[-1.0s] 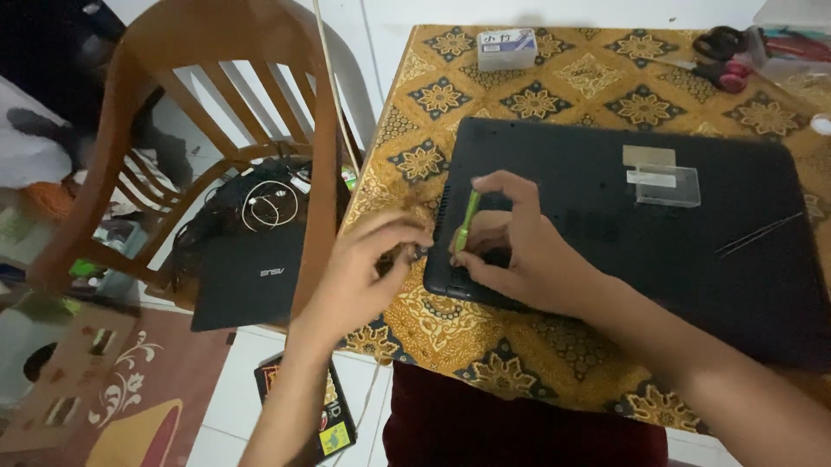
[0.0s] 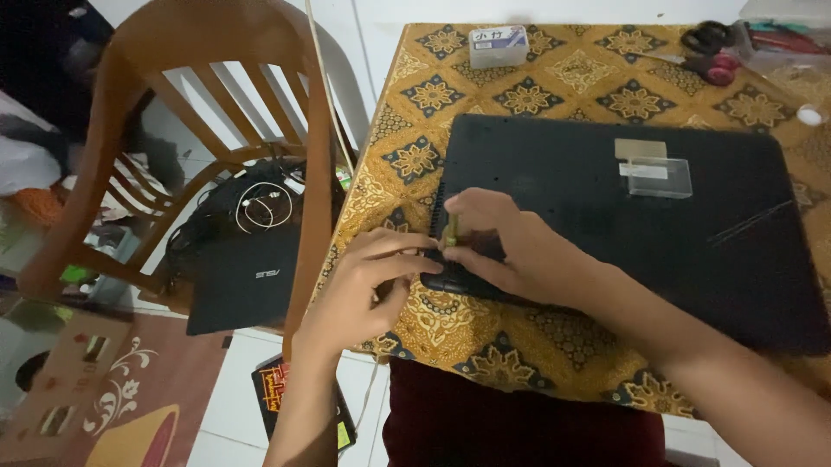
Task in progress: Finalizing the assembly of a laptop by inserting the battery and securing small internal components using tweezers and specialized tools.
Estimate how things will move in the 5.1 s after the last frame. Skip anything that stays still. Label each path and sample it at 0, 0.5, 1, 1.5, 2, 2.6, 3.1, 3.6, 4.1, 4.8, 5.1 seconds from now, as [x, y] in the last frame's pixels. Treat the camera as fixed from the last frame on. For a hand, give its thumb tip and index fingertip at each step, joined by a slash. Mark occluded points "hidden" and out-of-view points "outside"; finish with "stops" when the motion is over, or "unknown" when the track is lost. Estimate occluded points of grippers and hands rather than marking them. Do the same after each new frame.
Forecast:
small green screwdriver: [451, 231] [457, 227] [445, 242] [448, 243] [439, 245] [452, 239] stops
left hand: [404, 272]/[442, 271] [404, 267]/[440, 262] [402, 263]/[435, 255] [399, 261]/[433, 253] [399, 261]/[432, 254] [384, 260]/[420, 246] [385, 260]/[421, 250] [408, 269]/[429, 247] stops
right hand: [452, 252]/[454, 207] [450, 248]/[454, 201] [454, 257]/[435, 214] [446, 259]/[438, 220] [442, 259]/[432, 217] [452, 257]/[447, 211] [445, 257]/[434, 210] [448, 254]/[440, 211] [441, 257]/[430, 214] [465, 259]/[453, 216] [447, 256]/[441, 213]

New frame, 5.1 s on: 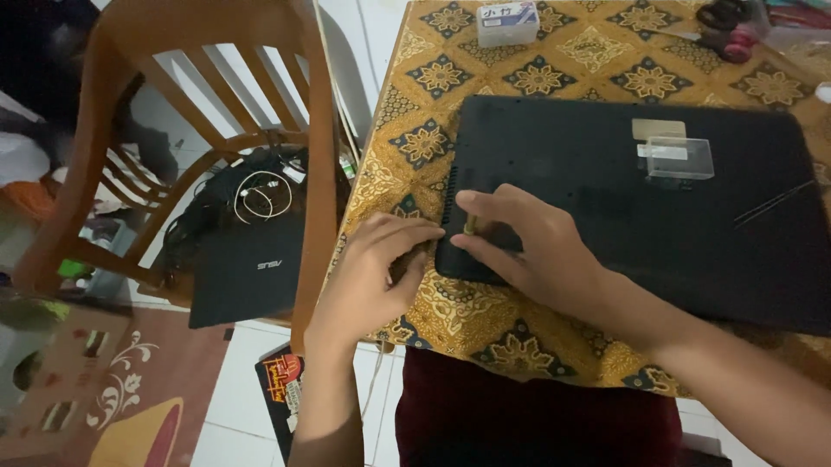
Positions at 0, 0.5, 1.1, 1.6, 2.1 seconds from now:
right hand: [465, 242]/[460, 197] [466, 239]/[459, 195] [462, 247]/[448, 207] [461, 240]/[464, 192] [449, 249]/[459, 193]

